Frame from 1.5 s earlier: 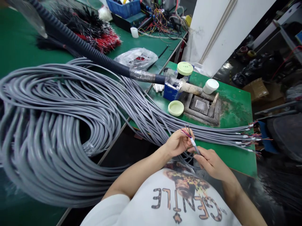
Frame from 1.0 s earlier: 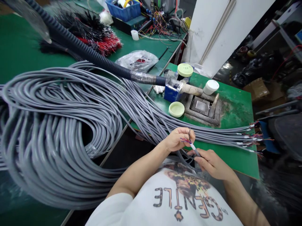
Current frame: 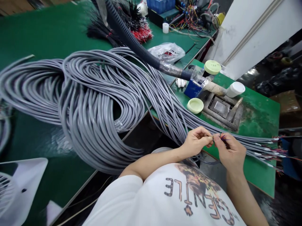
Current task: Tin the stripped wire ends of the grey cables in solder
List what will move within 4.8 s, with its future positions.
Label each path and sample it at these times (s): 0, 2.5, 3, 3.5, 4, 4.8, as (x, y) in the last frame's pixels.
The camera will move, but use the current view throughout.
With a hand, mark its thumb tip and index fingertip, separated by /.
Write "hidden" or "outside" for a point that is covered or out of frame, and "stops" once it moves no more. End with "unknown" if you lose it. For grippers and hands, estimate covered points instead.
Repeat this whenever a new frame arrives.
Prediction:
grey cable with stripped wire ends: (222, 139) hidden hidden hidden (221, 137) (237, 133)

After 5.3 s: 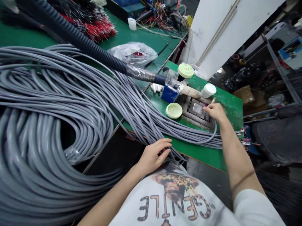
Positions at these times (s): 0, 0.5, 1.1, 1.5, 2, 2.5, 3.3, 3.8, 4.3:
grey cable with stripped wire ends: (214, 133) (213, 133) (201, 136) (203, 136) (214, 132) (214, 134) (209, 156) (200, 137) (209, 155)
left hand: (168, 151)/(172, 147) (168, 150)/(172, 147) (168, 149)/(173, 147) (168, 149)/(172, 147) (168, 149)/(172, 147) (169, 148)/(173, 147) (197, 132)/(200, 128) (196, 132)/(205, 133) (206, 141)/(207, 146)
right hand: (204, 108)/(207, 113) (202, 108)/(207, 113) (177, 106)/(180, 109) (182, 104)/(187, 108) (202, 107)/(206, 111) (204, 108)/(208, 114) (201, 132)/(204, 136) (200, 141)/(197, 142) (206, 134)/(204, 129)

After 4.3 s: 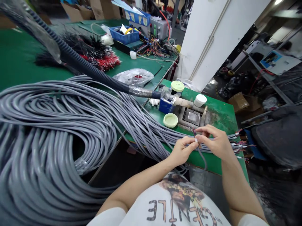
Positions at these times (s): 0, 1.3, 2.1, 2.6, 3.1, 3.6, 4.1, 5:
grey cable with stripped wire ends: (202, 156) (199, 158) (190, 162) (193, 156) (202, 161) (197, 154) (216, 135) (198, 119)
left hand: (198, 143)/(201, 148) (194, 148)/(198, 152) (185, 148)/(189, 150) (189, 143)/(193, 143) (202, 148)/(203, 153) (194, 141)/(196, 143) (180, 141)/(183, 138) (168, 143)/(170, 137)
right hand: (197, 136)/(196, 133) (190, 139)/(187, 138) (187, 134)/(185, 139) (193, 137)/(191, 138) (198, 137)/(200, 139) (202, 142)/(199, 137) (199, 124)/(195, 119) (175, 109)/(174, 111)

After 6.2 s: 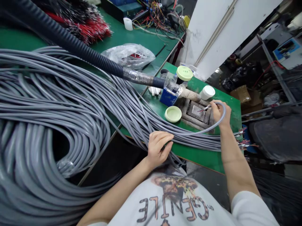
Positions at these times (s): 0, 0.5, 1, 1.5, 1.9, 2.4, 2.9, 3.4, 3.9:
grey cable with stripped wire ends: (223, 114) (222, 116) (217, 173) (210, 175) (209, 177) (209, 178) (209, 178) (209, 179) (210, 182)
left hand: (171, 143)/(173, 138) (171, 143)/(174, 138) (194, 143)/(196, 138) (196, 145)/(197, 149) (196, 141)/(195, 148) (197, 142)/(195, 149) (198, 143)/(195, 148) (200, 144)/(196, 149) (211, 152)/(209, 151)
right hand: (212, 103)/(210, 103) (211, 104)/(208, 104) (205, 157)/(205, 155) (202, 163)/(200, 162) (201, 163)/(200, 161) (199, 165)/(199, 161) (200, 166)/(199, 163) (200, 166)/(200, 163) (201, 171)/(202, 167)

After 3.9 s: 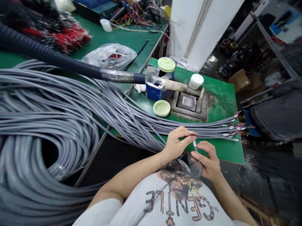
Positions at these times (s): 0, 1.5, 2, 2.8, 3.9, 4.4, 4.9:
grey cable with stripped wire ends: hidden (193, 142) (194, 144) (202, 151) (205, 150) (199, 150) (193, 137)
left hand: (198, 138)/(197, 137) (191, 136)/(190, 135) (183, 136)/(185, 131) (194, 122)/(195, 126) (196, 127)/(193, 128) (185, 124)/(184, 126) (169, 140)/(171, 137)
right hand: (194, 158)/(191, 154) (191, 146)/(187, 149) (191, 144)/(188, 144) (200, 137)/(196, 140) (198, 134)/(195, 128) (187, 122)/(185, 123) (167, 102)/(169, 105)

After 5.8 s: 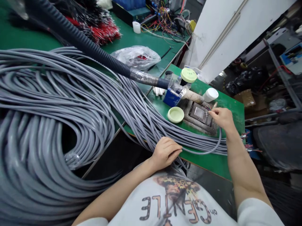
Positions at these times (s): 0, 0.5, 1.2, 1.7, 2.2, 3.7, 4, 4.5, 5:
grey cable with stripped wire ends: (219, 141) (214, 140) (207, 145) (206, 146) (214, 138) (198, 149) (205, 148) (205, 164) (199, 166)
left hand: (181, 151)/(183, 149) (180, 151)/(183, 149) (180, 151)/(182, 149) (180, 151)/(182, 149) (180, 152)/(182, 149) (197, 131)/(197, 135) (200, 141)/(204, 138) (196, 148)/(199, 150) (195, 148)/(198, 139)
right hand: (210, 112)/(210, 115) (206, 112)/(207, 113) (185, 110)/(186, 112) (186, 109)/(187, 112) (206, 110)/(207, 112) (201, 152)/(197, 154) (203, 148)/(200, 149) (203, 139)/(194, 131) (201, 141)/(195, 143)

